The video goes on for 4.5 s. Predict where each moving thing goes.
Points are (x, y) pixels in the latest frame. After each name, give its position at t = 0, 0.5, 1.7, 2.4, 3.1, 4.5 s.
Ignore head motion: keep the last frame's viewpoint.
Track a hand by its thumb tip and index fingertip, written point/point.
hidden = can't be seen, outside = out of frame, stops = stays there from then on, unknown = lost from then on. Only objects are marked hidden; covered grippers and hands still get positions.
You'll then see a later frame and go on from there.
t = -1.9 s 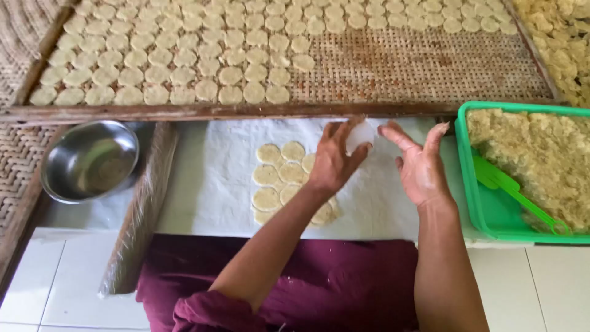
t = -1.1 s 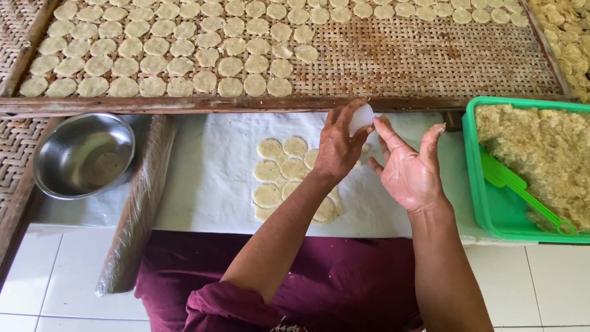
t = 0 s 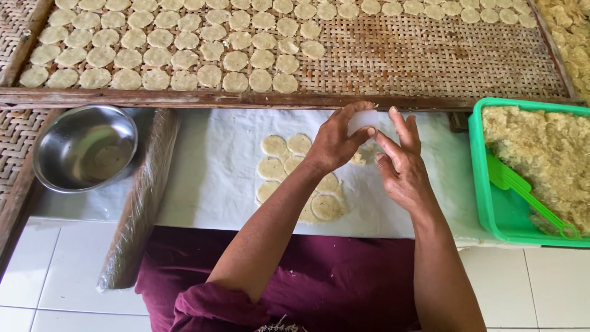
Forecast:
small translucent plastic cup: (363, 124) (368, 142) (360, 162) (369, 161) (377, 148) (400, 171)
left hand: (375, 130)/(368, 105) (365, 140)/(372, 126) (344, 148)/(371, 143) (359, 140)/(381, 141) (378, 154)/(394, 125) (395, 187)/(421, 150)
right hand: (379, 159)/(370, 134) (391, 140)/(390, 127) (380, 161)/(374, 152) (390, 150)/(386, 139) (394, 151)/(393, 144) (454, 136)/(439, 123)

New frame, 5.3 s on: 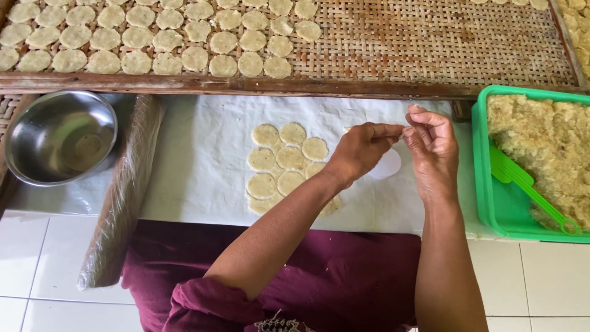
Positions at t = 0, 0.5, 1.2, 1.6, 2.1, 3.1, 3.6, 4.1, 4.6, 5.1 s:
left hand: (390, 139)/(400, 130) (372, 131)/(368, 142) (360, 148)/(369, 124) (340, 132)/(325, 136) (356, 143)/(364, 150) (209, 148)/(222, 149) (195, 148)/(199, 164) (187, 149)/(200, 169) stops
right hand: (405, 131)/(416, 117) (450, 122)/(417, 126) (411, 143)/(393, 124) (457, 124)/(403, 146) (408, 147)/(377, 104) (374, 139)/(370, 137) (310, 198)/(285, 189) (249, 237)/(242, 211) (280, 219)/(284, 217) (299, 223)/(295, 211)

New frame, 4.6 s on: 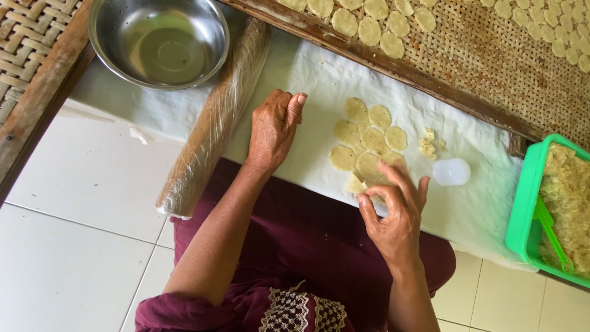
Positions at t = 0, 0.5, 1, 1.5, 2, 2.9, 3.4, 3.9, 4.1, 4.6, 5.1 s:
large strip of dough trimming: (356, 185) (368, 189) (377, 214) (437, 167) (466, 191) (437, 176) stops
small dough scrap: hidden hidden hidden hidden hidden (403, 195) (406, 195) (402, 197) (397, 200) (411, 195) (410, 205)
right hand: (359, 196)/(367, 195) (381, 205)/(385, 193) (389, 255)/(390, 241) (466, 187)/(471, 180) (491, 195)/(504, 185) (429, 194)/(417, 174) (433, 208)/(417, 198) (404, 211)/(410, 206) (392, 207)/(399, 206) (429, 215)/(421, 202) (425, 225)/(417, 218)

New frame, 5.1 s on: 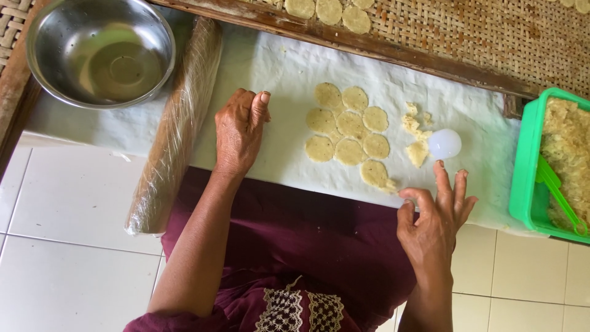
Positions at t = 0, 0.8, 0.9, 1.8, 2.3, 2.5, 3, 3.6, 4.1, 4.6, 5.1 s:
small dough scrap: (392, 186) (396, 184) (394, 183) (385, 190) (407, 193) (402, 188) (399, 186) (435, 180) (423, 122) (426, 122) (438, 111)
right hand: (409, 205)/(400, 199) (423, 201)/(426, 198) (432, 193)/(431, 187) (385, 207)/(393, 198) (419, 209)/(425, 207) (425, 205)/(423, 195) (413, 204)/(405, 195) (447, 196)/(440, 188) (431, 130)/(447, 135) (436, 126)/(438, 127) (434, 126)/(438, 116)

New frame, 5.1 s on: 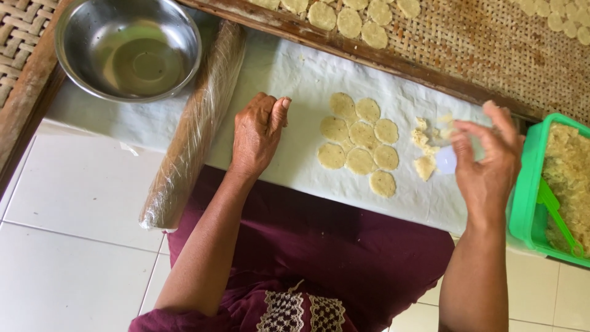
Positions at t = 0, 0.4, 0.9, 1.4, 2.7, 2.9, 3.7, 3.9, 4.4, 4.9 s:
small dough scrap: (445, 124) (433, 143) (431, 151) hidden hidden hidden hidden hidden hidden hidden
left hand: (287, 99)/(277, 124) (284, 100)/(274, 122) (323, 111)/(315, 107) (384, 148)/(384, 143) (309, 134)/(301, 124) (302, 135)/(300, 124) (285, 129)/(285, 116) (282, 125)/(288, 118) (226, 123)/(237, 88) (306, 113)/(301, 58)
right hand: (441, 138)/(445, 128) (444, 143)/(443, 140) (451, 154)/(435, 145) (445, 138)/(445, 143) (448, 115)/(446, 93) (288, 133)/(289, 73) (129, 112)/(139, 84) (201, 68)/(208, 60) (281, 206)/(260, 150) (339, 198)/(311, 143)

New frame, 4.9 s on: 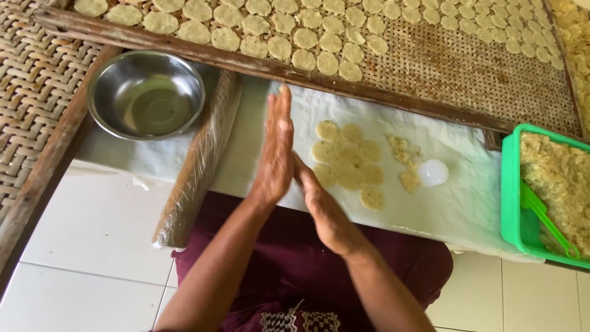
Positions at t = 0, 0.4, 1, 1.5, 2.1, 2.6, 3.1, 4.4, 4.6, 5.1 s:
left hand: (283, 125)/(279, 86) (251, 131)/(249, 108) (247, 130)/(244, 107) (246, 131)/(243, 107) (246, 130)/(245, 108) (246, 130)/(245, 108) (245, 131)/(243, 107) (250, 130)/(257, 115) stops
right hand: (314, 190)/(291, 150) (369, 164)/(347, 142) (357, 160)/(339, 144) (357, 160)/(340, 144) (357, 157)/(340, 145) (355, 159)/(339, 145) (358, 152)/(341, 144) (416, 140)/(417, 123) (404, 144)/(412, 129) (358, 144)/(358, 125)

